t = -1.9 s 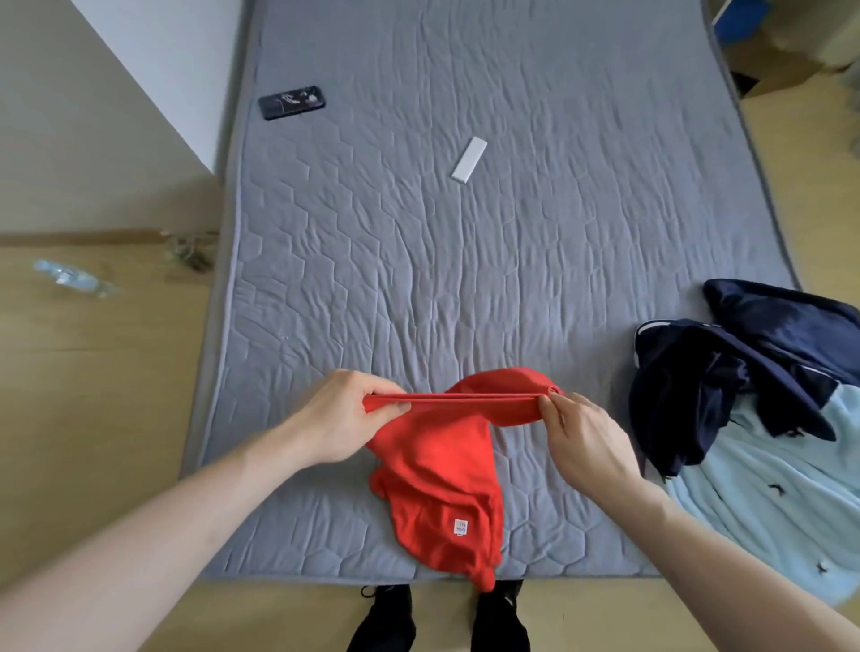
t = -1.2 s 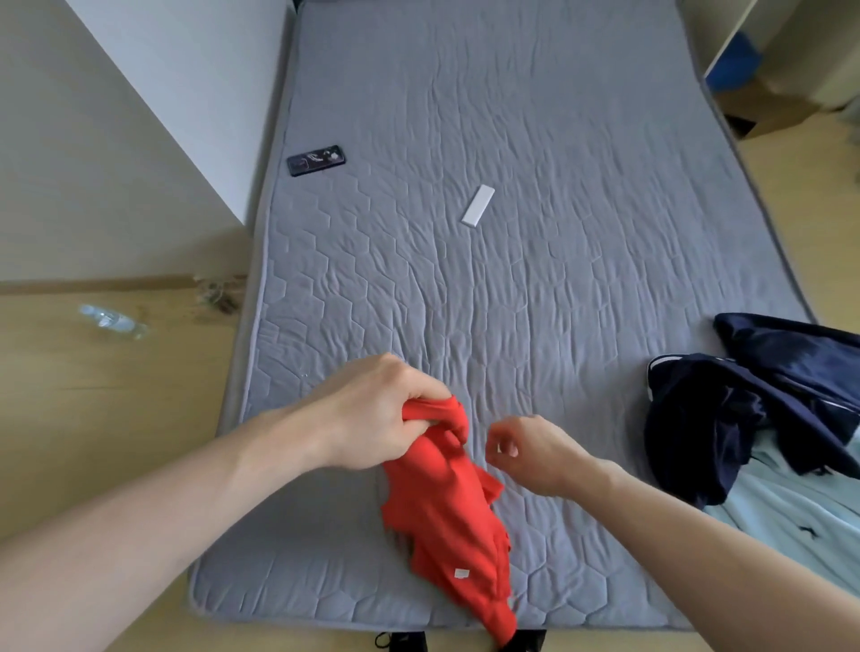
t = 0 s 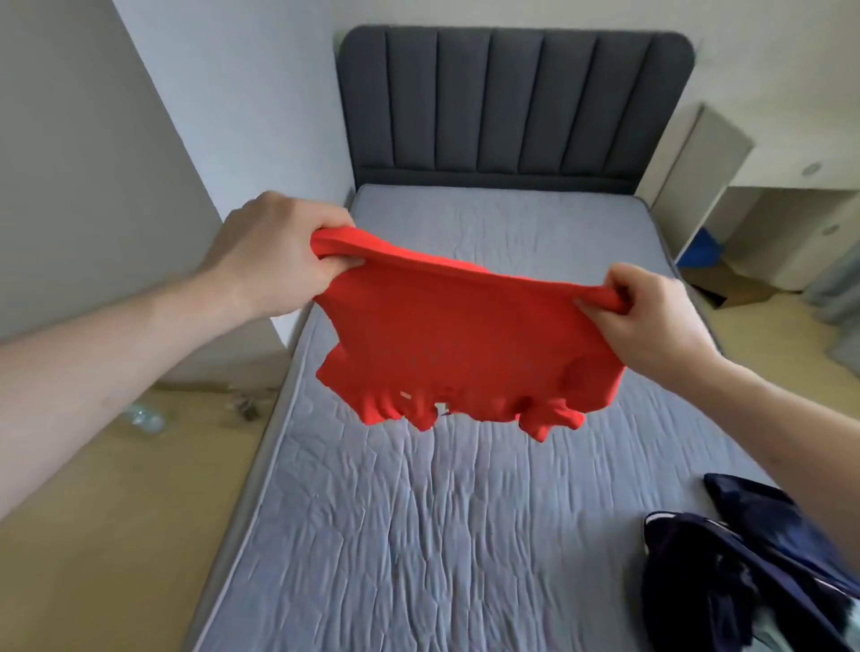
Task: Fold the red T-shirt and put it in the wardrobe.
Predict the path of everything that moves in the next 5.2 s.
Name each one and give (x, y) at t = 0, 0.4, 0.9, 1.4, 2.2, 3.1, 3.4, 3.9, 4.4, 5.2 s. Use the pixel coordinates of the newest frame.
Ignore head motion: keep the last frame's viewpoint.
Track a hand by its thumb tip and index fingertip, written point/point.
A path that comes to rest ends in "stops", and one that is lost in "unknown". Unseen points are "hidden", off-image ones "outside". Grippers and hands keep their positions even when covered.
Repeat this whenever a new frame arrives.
red T-shirt: (464, 343) (447, 446) (451, 599) (453, 589) (454, 573) (456, 596) (458, 587) (509, 587) (508, 608) (499, 608)
left hand: (361, 253)/(354, 247) (335, 518)/(359, 509) outside (365, 524)/(358, 514) (359, 497)/(350, 502) (365, 508)/(353, 509) (392, 491)/(390, 488) (510, 504)/(505, 482) (494, 584)/(487, 572) outside
right hand: (584, 298)/(620, 313) (542, 542)/(556, 537) outside (531, 538)/(557, 532) (559, 509)/(573, 508) outside (521, 567)/(526, 543) (575, 601)/(574, 573) outside/(566, 636) outside

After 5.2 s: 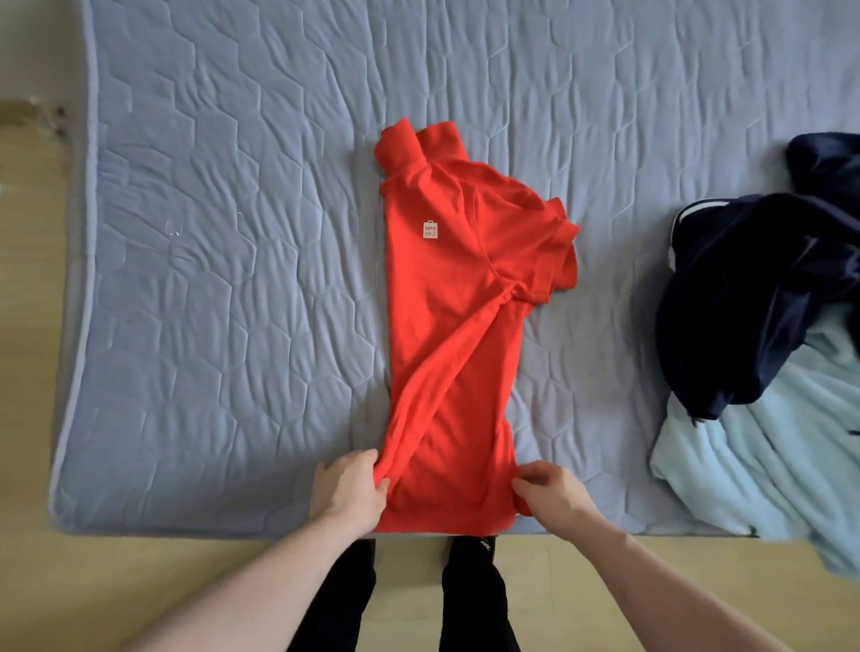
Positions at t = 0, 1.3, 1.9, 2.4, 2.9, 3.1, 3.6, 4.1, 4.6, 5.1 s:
red T-shirt: (454, 343) (453, 329) (440, 336) (449, 338) (442, 288) (445, 289) (444, 389) (442, 330) (442, 312) (432, 356)
left hand: (388, 473)/(377, 451) (371, 343)/(360, 283) (372, 354)/(354, 313) (431, 492)/(428, 504) (385, 330)/(360, 311) (408, 368)/(377, 358) (402, 484)/(394, 497) (381, 314)/(392, 320) (437, 288)/(426, 224) (393, 343)/(393, 348)
right hand: (516, 487)/(508, 482) (529, 235)/(543, 219) (468, 361)/(487, 331) (504, 481)/(506, 488) (501, 323)/(517, 318) (480, 363)/(516, 346) (492, 487)/(495, 488) (515, 325)/(498, 335) (452, 351)/(499, 350) (472, 332)/(510, 330)

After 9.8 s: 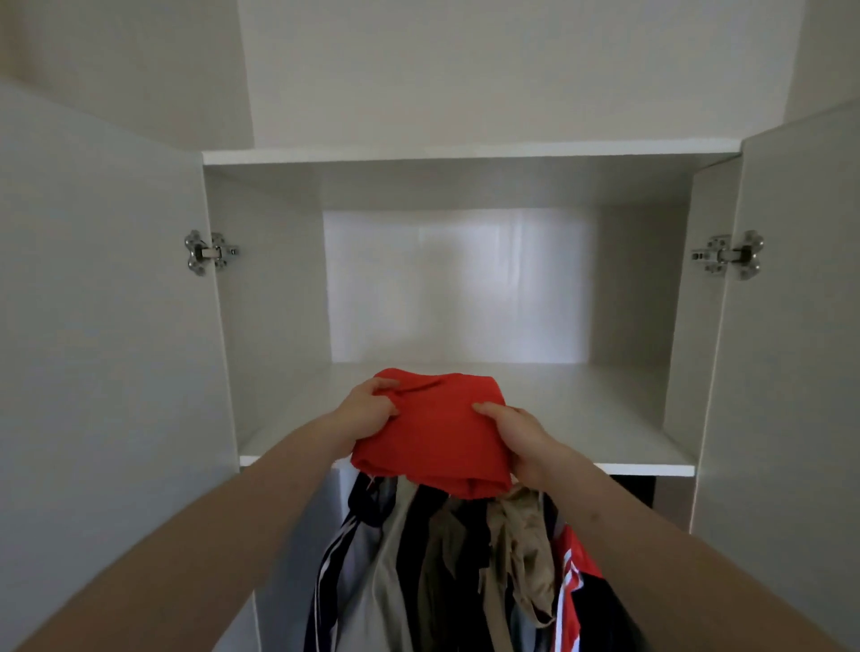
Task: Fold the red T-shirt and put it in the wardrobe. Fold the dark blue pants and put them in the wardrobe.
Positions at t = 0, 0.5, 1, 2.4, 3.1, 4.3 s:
red T-shirt: (437, 430) (424, 409) (393, 374) (368, 360) (384, 363) hidden
left hand: (392, 410)/(400, 383) (437, 443)/(429, 414) (393, 400)/(389, 386) (371, 382)/(366, 375) (488, 458)/(496, 436) unknown
right hand: (470, 405)/(477, 413) (453, 418)/(460, 394) (413, 391)/(427, 374) (397, 392)/(411, 375) (529, 471)/(537, 426) unknown

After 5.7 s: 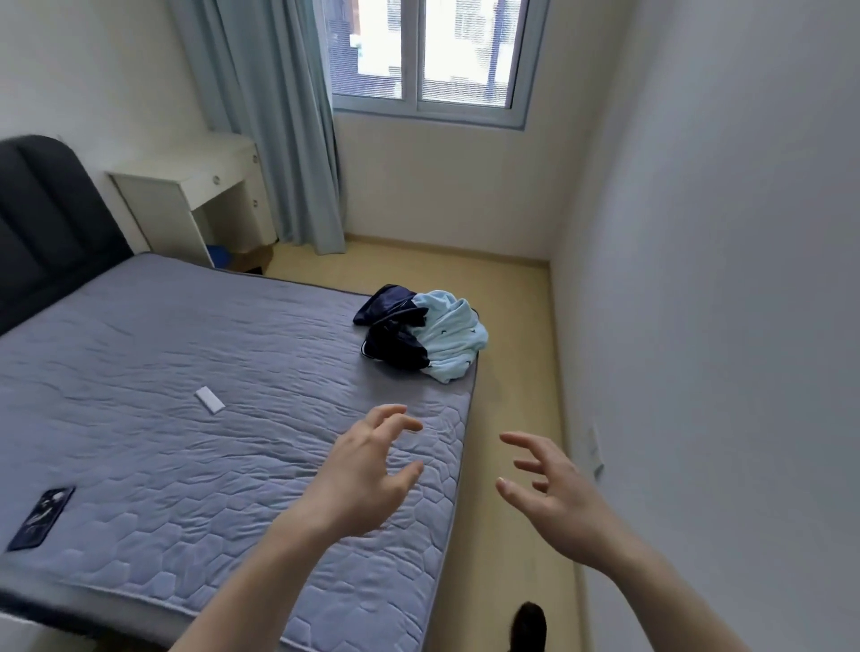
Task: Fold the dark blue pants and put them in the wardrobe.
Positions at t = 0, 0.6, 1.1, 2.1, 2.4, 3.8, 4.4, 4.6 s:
dark blue pants with white stripes: (395, 343) (395, 343) (395, 343) (395, 343) (395, 343) (410, 362) (394, 360) (379, 358)
left hand: (422, 463)/(423, 427) (469, 340)/(462, 324) (436, 293)/(430, 285) (404, 320)/(395, 320) (404, 345)/(396, 345) (412, 249)/(413, 251) (396, 311)/(399, 311) (398, 320)/(387, 310)
right hand: (497, 478)/(500, 435) (533, 329)/(527, 309) (496, 279)/(489, 267) (425, 331)/(417, 330) (419, 354)/(410, 354) (437, 281)/(413, 288) (400, 275)/(392, 276) (410, 277)/(398, 271)

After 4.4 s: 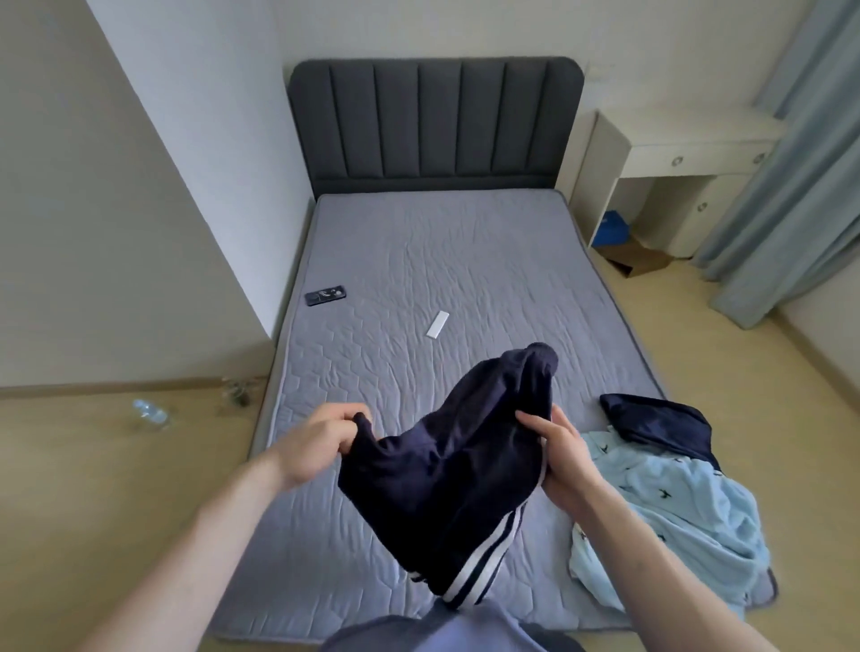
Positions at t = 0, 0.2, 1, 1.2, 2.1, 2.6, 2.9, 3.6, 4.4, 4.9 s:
dark blue pants with white stripes: (450, 477) (460, 454) (470, 476) (466, 490) (478, 311) (455, 211) (449, 351) (450, 494) (464, 480) (458, 475)
left hand: (355, 443)/(362, 449) (387, 454)/(402, 429) (435, 437)/(434, 360) (424, 480)/(393, 438) (407, 185)/(393, 177) (381, 135)/(366, 119) (398, 365)/(388, 353) (405, 594)/(413, 579) (509, 558)/(518, 562) (449, 464)/(435, 456)
right hand: (509, 418)/(511, 407) (509, 436)/(515, 411) (496, 475)/(500, 426) (500, 459)/(523, 466) (563, 184)/(558, 190) (556, 127)/(547, 117) (512, 344)/(506, 336) (509, 590)/(497, 581) (555, 556)/(543, 549) (503, 521)/(505, 513)

